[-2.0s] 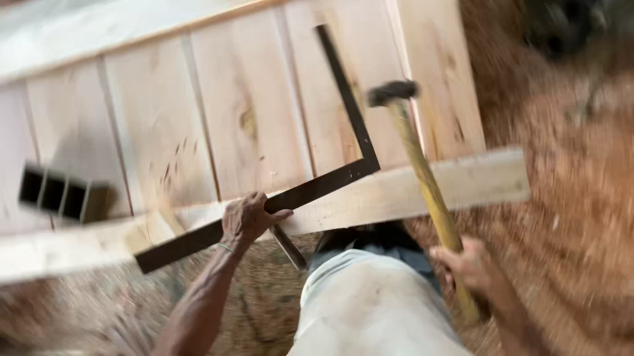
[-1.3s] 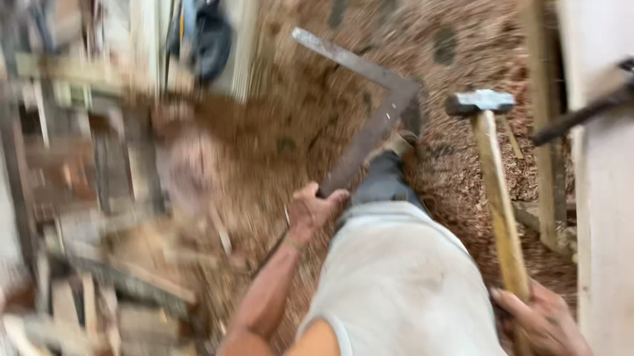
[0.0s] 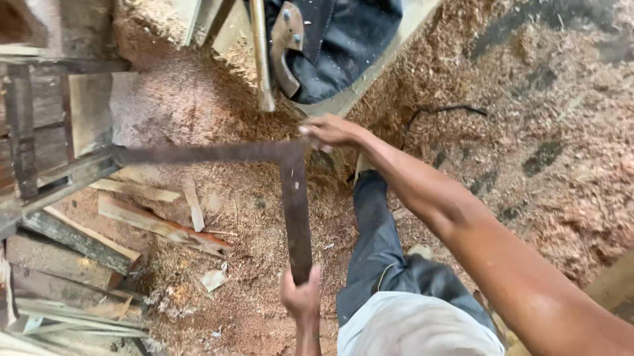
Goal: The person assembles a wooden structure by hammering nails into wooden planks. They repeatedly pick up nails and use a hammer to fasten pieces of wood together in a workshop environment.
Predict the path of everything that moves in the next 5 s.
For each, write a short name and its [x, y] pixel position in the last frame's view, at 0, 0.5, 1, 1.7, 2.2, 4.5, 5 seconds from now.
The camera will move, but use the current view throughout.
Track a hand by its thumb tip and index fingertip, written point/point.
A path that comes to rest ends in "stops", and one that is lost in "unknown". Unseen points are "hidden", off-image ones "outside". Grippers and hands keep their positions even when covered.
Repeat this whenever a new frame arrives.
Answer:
metal carpenter's square: [294, 190] outside hidden hidden hidden outside outside
left hand: [316, 266]/[305, 268] [310, 68]/[278, 62] [414, 217]/[401, 213] outside outside outside outside
right hand: [297, 125]/[299, 132] [531, 246]/[519, 244] outside outside outside outside unknown

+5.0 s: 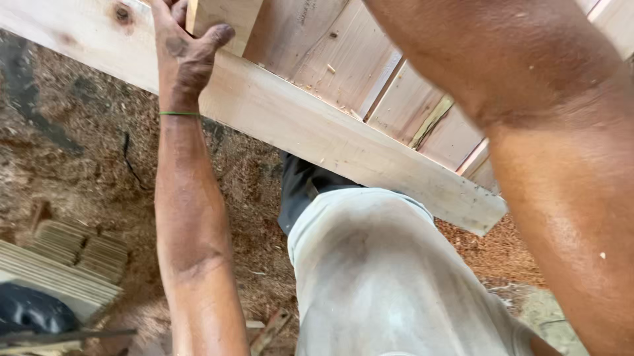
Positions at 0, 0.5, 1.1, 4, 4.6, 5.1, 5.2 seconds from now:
small wooden block: [226, 18] outside outside outside [323, 108] [319, 107] [325, 108]
left hand: [228, 24]/outside [225, 22]/outside outside [248, 29]/outside [309, 139]/[294, 107] [308, 141]/[287, 107] [319, 156]/[297, 110]

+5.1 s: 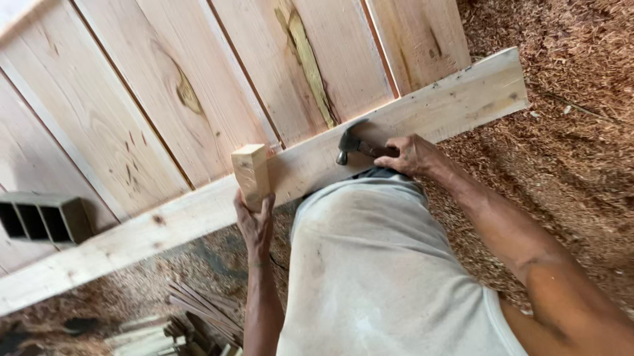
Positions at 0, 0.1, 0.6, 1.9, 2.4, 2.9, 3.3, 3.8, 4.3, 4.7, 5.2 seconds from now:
claw hammer: [367, 148] [368, 146] [411, 136] outside outside outside [553, 46] [539, 1] outside outside outside
small wooden block: [253, 175] [255, 172] [278, 114] outside outside [367, 22] [391, 54] outside outside outside outside
left hand: [272, 195]/[249, 188] [286, 198]/[257, 183] [308, 135]/[240, 101] outside outside [386, 77]/outside [397, 111]/[378, 25] [391, 48]/outside outside outside outside
right hand: [376, 164]/[387, 156] [377, 163]/[387, 158] [407, 152]/[414, 163] outside unknown

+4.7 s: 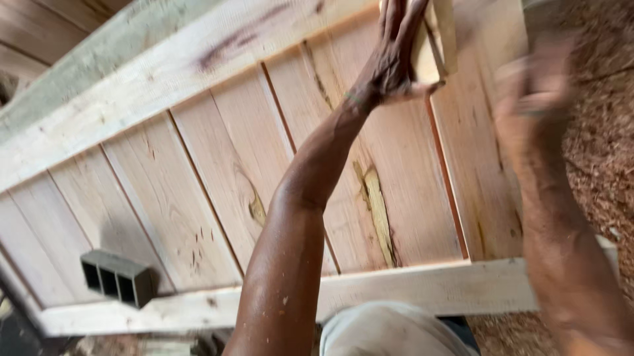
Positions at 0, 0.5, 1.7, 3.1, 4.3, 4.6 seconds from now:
claw hammer: [543, 35] outside [571, 79] [426, 295] [413, 125] [338, 61]
small wooden block: [434, 40] [433, 36] [428, 64] [223, 301] [288, 78] [270, 74]
left hand: [442, 93]/outside [446, 87]/outside [431, 112]/[388, 20] [251, 316]/[201, 290] [321, 117]/[268, 34] [318, 118]/[242, 42]
right hand: [551, 55]/[537, 57] outside [551, 102]/[571, 76] [416, 302]/[417, 306] [401, 152]/[404, 166] [346, 80]/[358, 97]

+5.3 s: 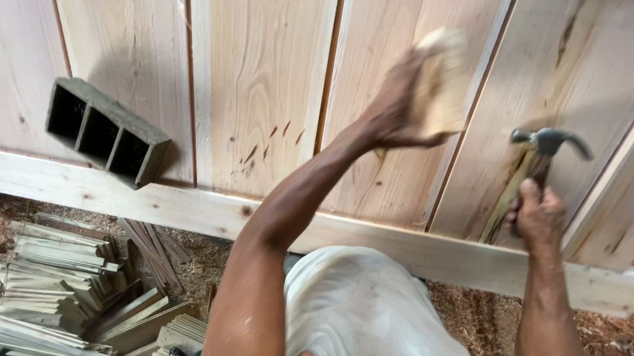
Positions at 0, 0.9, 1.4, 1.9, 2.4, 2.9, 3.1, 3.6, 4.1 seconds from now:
claw hammer: [539, 166] [489, 224] [455, 247] [504, 283] [529, 288] [496, 259] [520, 264] [556, 277] [399, 222]
small wooden block: [439, 87] [233, 230] [353, 174] [451, 193] [473, 199] [461, 204] [460, 202] [462, 207] [232, 208]
left hand: [443, 144]/[427, 44] [217, 246]/[227, 226] [346, 206]/[329, 180] [438, 232]/[447, 177] [442, 229]/[486, 184] [429, 235]/[474, 190] [427, 235]/[473, 191] [435, 239]/[462, 195] [256, 214]/[194, 217]
right hand: [527, 182]/[521, 193] [478, 229]/[471, 239] [446, 258]/[438, 266] [489, 297]/[477, 295] [511, 298]/[498, 296] [490, 268]/[484, 268] [493, 272]/[484, 267] [526, 285]/[515, 285] [400, 239]/[404, 237]

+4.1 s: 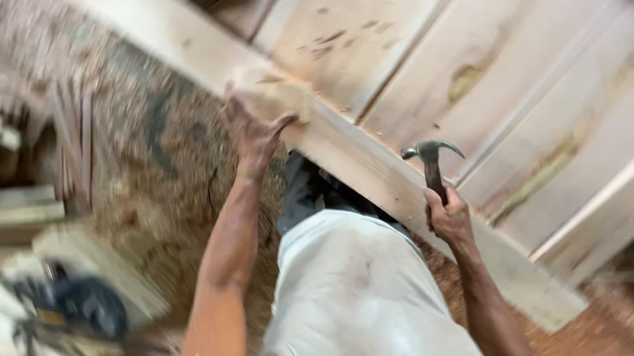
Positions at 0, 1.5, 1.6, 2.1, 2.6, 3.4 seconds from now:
claw hammer: [433, 176] [379, 144] stops
small wooden block: [272, 96] [374, 108] [401, 109] [363, 129] [234, 82] [208, 26]
three-compartment nail box: hidden [286, 26] [311, 9] [424, 3] stops
left hand: [294, 115]/[225, 85] [251, 91]/[255, 81] [275, 74]/[279, 64] [342, 76]/[358, 63] [214, 82]/[211, 68] [198, 49]/[193, 37]
right hand: [427, 192]/[427, 195] [364, 125]/[385, 110] [390, 127]/[405, 119] [342, 148]/[384, 133] [323, 122]/[354, 94] [487, 139]/[494, 149]

